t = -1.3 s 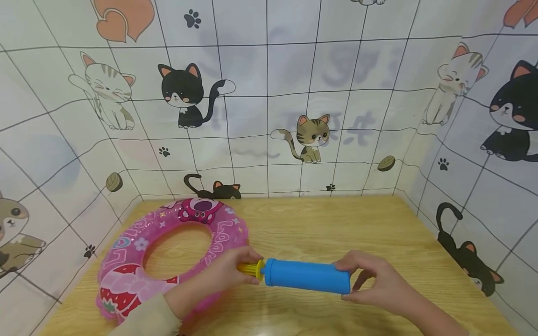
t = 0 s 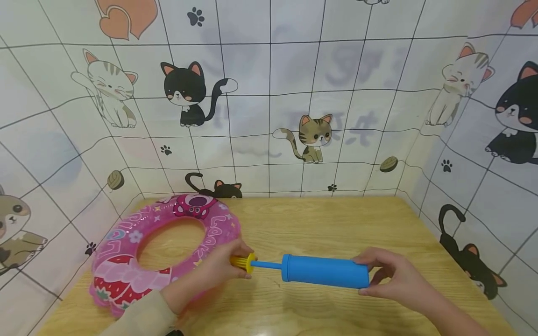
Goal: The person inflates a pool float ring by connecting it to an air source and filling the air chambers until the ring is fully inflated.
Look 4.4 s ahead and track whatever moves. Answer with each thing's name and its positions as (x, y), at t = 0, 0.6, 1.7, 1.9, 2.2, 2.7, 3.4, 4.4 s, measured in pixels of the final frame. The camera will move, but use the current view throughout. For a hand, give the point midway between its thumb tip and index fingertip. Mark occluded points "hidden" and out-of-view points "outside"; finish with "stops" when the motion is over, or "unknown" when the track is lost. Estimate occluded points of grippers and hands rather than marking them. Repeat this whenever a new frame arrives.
blue hand pump with yellow nozzle: (308, 270) (287, 271) (287, 268) (286, 269) (285, 269) (285, 273) (283, 279) (280, 278)
left hand: (256, 265) (266, 269) (259, 269) (253, 269) (246, 268) (238, 271) (238, 273) (226, 264)
right hand: (360, 275) (335, 279) (332, 276) (331, 275) (330, 276) (327, 283) (323, 292) (293, 283)

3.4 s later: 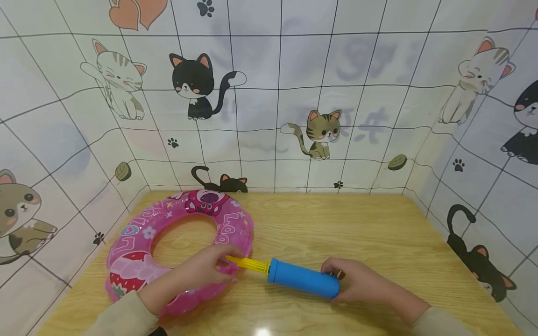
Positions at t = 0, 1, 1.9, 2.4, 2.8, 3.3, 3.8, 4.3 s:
pink inflatable swim ring: (180, 249) (181, 250) (181, 249) (181, 250) (182, 249) (188, 248) (191, 247) (192, 246)
left hand: (244, 268) (232, 258) (231, 259) (231, 261) (231, 262) (229, 265) stops
right hand: (329, 290) (299, 279) (268, 283) (267, 290) stops

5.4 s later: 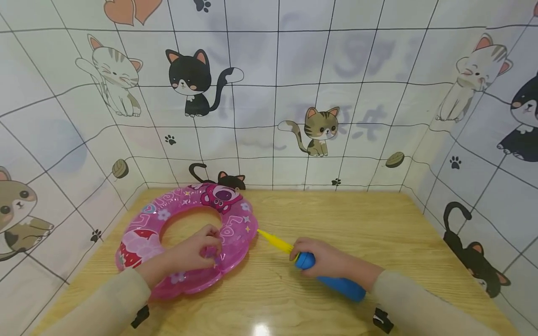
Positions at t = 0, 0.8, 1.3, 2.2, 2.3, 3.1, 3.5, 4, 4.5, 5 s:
pink inflatable swim ring: (187, 239) (187, 240) (187, 241) (187, 241) (187, 240) (187, 241) (187, 241) (199, 244) (216, 247) (233, 250)
blue hand pump with yellow nozzle: (314, 266) (351, 268) (369, 263) (376, 259) (375, 259) (388, 263) stops
left hand: (221, 261) (222, 264) (221, 268) (222, 270) (221, 269) (216, 262) (216, 261) (228, 262) (249, 266) (265, 265)
right hand: (299, 269) (332, 260) (352, 250) (366, 246) (365, 246) (358, 242) (330, 244) (295, 258) (277, 267) (275, 273)

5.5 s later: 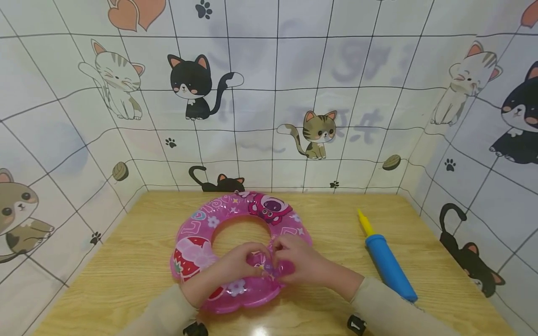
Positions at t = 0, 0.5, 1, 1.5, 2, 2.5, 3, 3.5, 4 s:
right hand: (280, 276) (281, 278) (283, 277) (290, 273) (291, 272) (291, 273) (287, 269) (286, 267) (287, 264)

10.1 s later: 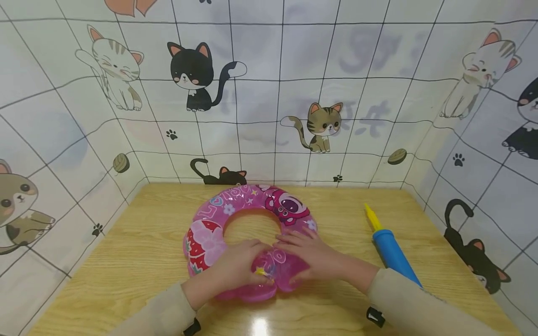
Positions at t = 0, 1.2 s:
left hand: (275, 265) (247, 260)
right hand: (285, 264) (328, 254)

